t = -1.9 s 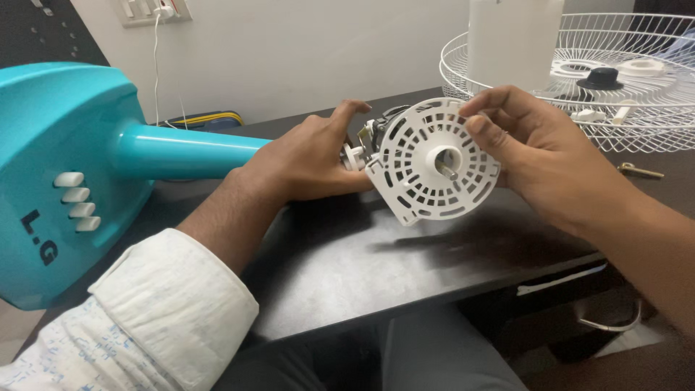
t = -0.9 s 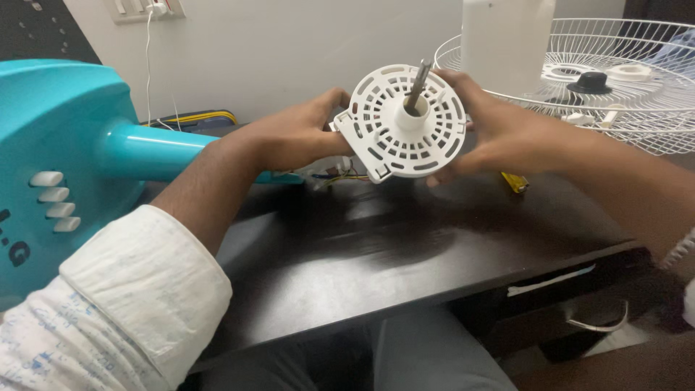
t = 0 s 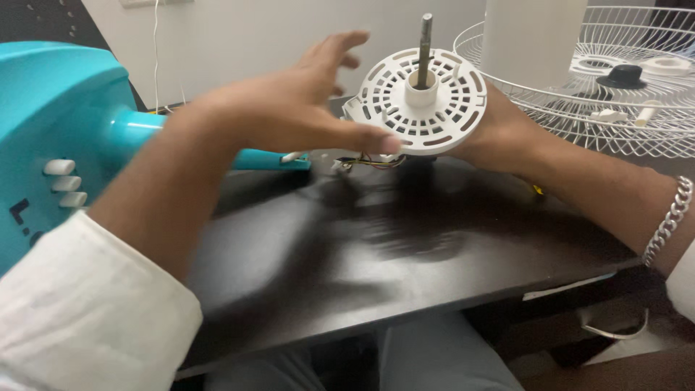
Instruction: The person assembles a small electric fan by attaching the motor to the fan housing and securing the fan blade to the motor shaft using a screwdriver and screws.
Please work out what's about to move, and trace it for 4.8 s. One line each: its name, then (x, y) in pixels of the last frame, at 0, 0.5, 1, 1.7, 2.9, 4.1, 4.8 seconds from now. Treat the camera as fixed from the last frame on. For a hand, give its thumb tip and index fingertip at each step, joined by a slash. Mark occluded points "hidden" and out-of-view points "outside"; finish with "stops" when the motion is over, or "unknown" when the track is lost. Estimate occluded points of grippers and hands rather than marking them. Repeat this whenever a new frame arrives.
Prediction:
left hand: (385, 160)/(352, 35) (432, 167)/(399, 45) (433, 169)/(407, 47) (434, 172)/(416, 50) (432, 178)/(410, 52) (431, 172)/(388, 46) (438, 182)/(389, 44)
right hand: (412, 146)/(415, 80) (415, 164)/(417, 83) (411, 158)/(413, 99) (413, 159)/(417, 95) (410, 157)/(412, 112) (410, 154)/(409, 110) (414, 154)/(413, 114)

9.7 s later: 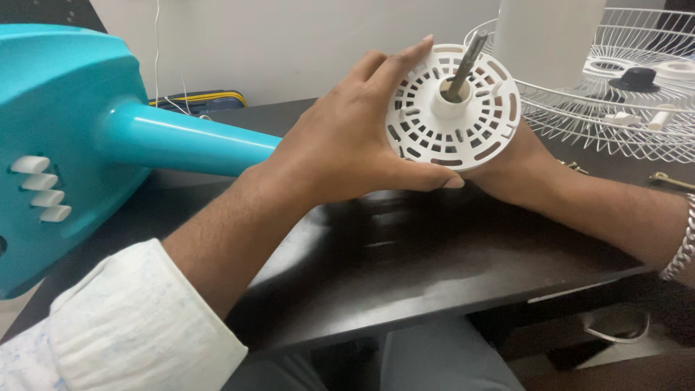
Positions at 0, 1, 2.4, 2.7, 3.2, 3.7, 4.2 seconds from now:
left hand: (446, 188)/(421, 37) (451, 192)/(416, 35) (458, 173)/(425, 45) (463, 175)/(423, 43) (459, 178)/(427, 37) (459, 182)/(430, 37) (448, 190)/(434, 44)

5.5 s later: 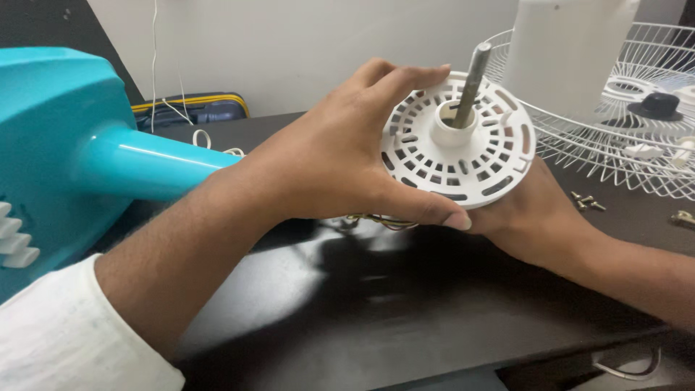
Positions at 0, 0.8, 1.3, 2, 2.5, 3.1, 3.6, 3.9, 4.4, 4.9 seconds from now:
white slotted round motor cover: (456, 141) (462, 138) (462, 136) (466, 129) (471, 132) stops
fan motor with metal shaft: (458, 119) (456, 122) (459, 123) (465, 103) (468, 110) (467, 113) (472, 124) stops
left hand: (453, 233)/(437, 74) (461, 232)/(440, 69) (461, 235)/(441, 65) (465, 212)/(441, 64) (469, 224)/(433, 61) (471, 223)/(429, 59) (470, 231)/(435, 58) (467, 229)/(436, 55) (469, 233)/(433, 52) (472, 227)/(435, 54)
right hand: (439, 213)/(445, 157) (437, 201)/(437, 159) (439, 215)/(440, 167) (447, 192)/(442, 148) (441, 188)/(441, 155) (444, 186)/(442, 158) (446, 204)/(443, 160) (445, 206)/(442, 147) (444, 199)/(447, 139) (449, 193)/(452, 147)

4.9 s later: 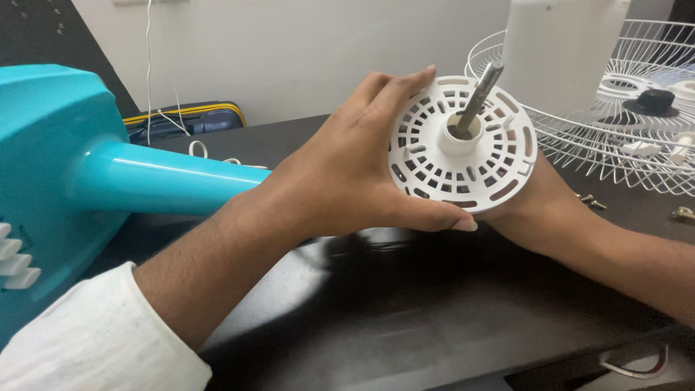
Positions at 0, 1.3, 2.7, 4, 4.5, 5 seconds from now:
small metal screw: (598, 205) (598, 205) (589, 212) (612, 230) (611, 230) (561, 105)
left hand: (462, 234)/(422, 71) (456, 233)/(416, 76) stops
right hand: (442, 200)/(443, 156) (438, 220)/(444, 166) (597, 218)/(597, 214) (620, 231)/(621, 225) (623, 234)/(618, 227) (575, 103)/(573, 97)

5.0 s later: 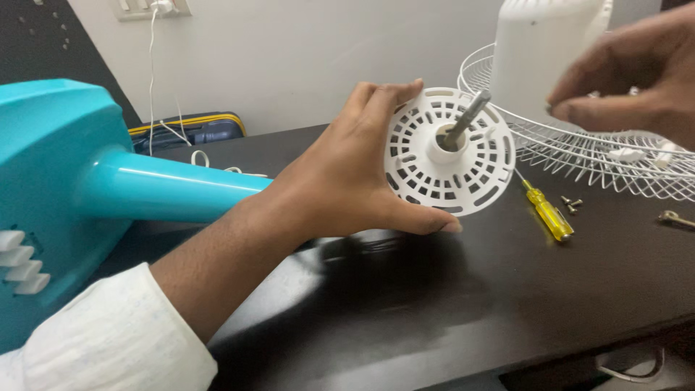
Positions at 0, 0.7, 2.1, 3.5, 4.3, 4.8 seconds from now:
small metal screw: (549, 110) (429, 116) (429, 117) (424, 113) stops
right hand: (563, 108)/(562, 102) (454, 122)/(447, 110) (456, 125)/(440, 111) (464, 117)/(441, 94) (508, 98)/(505, 85) (463, 115)/(427, 105)

